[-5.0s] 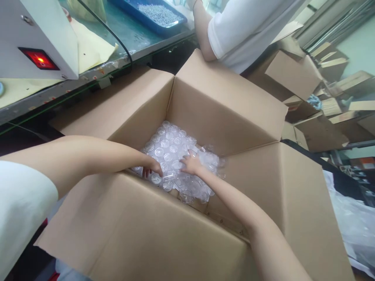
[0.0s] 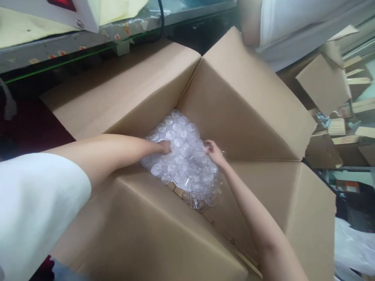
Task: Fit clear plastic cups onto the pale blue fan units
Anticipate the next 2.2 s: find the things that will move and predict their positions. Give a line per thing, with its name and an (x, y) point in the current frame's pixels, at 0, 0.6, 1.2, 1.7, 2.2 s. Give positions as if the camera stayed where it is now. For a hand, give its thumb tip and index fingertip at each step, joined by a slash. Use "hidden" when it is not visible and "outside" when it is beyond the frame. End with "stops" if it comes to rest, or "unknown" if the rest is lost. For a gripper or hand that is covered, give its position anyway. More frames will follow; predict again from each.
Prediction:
right hand: (203, 148)/(203, 145) (211, 149)/(205, 148) (175, 157)/(179, 154) (206, 146)/(206, 145) (167, 168)/(172, 163)

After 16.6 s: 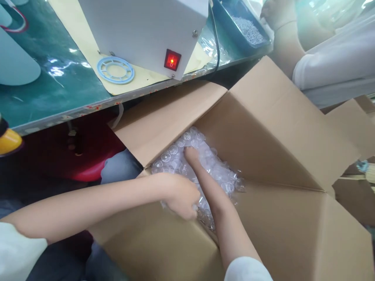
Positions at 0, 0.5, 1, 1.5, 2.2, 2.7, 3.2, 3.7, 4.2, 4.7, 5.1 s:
thin translucent plastic sheet: (208, 168) (204, 188) (187, 161) (194, 162) (205, 165) (211, 163) (206, 164) (202, 165) (208, 167) (221, 189) (223, 200)
crumpled wad of plastic film: (190, 208) (173, 218) (181, 212) (195, 206) (198, 198) (198, 198) (199, 198) (199, 197) (198, 197) (200, 164) (216, 180)
left hand: (192, 223)/(183, 218) (163, 227)/(168, 220) (172, 221)/(177, 212) (198, 205)/(188, 201) (198, 200)/(190, 195) (200, 199)/(190, 194) (200, 200)/(191, 195) (200, 199)/(191, 194) (200, 197)/(190, 193) (214, 171)/(209, 165) (228, 190)/(221, 190)
right hand: (182, 152)/(184, 151) (192, 164)/(192, 165) (186, 146)/(188, 146) unknown

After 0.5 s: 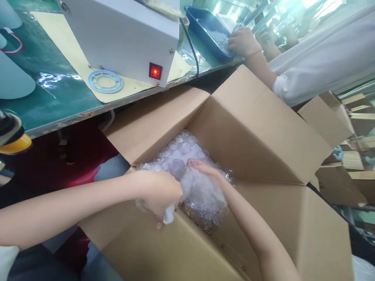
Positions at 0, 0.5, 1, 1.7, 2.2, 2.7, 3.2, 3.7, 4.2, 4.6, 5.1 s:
thin translucent plastic sheet: (198, 186) (180, 162) (187, 163) (198, 164) (202, 161) (199, 163) (196, 164) (199, 165) (210, 183) (214, 194) (180, 161)
crumpled wad of plastic film: (167, 213) (174, 206) (186, 199) (189, 192) (189, 192) (189, 192) (190, 191) (189, 191) (189, 161) (204, 174) (199, 183)
left hand: (158, 222)/(163, 215) (165, 216)/(170, 208) (189, 199)/(180, 196) (189, 194)/(182, 190) (191, 193)/(181, 189) (191, 194)/(182, 190) (191, 192)/(182, 189) (191, 191)/(182, 188) (201, 166)/(197, 161) (214, 181)/(209, 183) (204, 193)/(206, 197)
right hand: (185, 164)/(186, 166) (179, 148)/(181, 148) unknown

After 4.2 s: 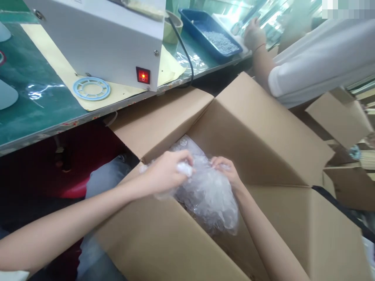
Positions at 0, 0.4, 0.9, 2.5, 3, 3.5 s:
thin translucent plastic sheet: (208, 191) (213, 202) (180, 164) (194, 166) (190, 162) (195, 152)
crumpled wad of plastic film: (183, 169) (199, 182) (193, 193) hidden hidden (208, 136)
left hand: (195, 174)/(193, 168) (210, 191)/(205, 192) (198, 206)/(201, 209) unknown
right hand: (214, 165)/(212, 169) (214, 170)/(210, 166) (177, 140)/(179, 139) (208, 151)/(208, 152) (192, 162)/(194, 161) (195, 149)/(196, 149)

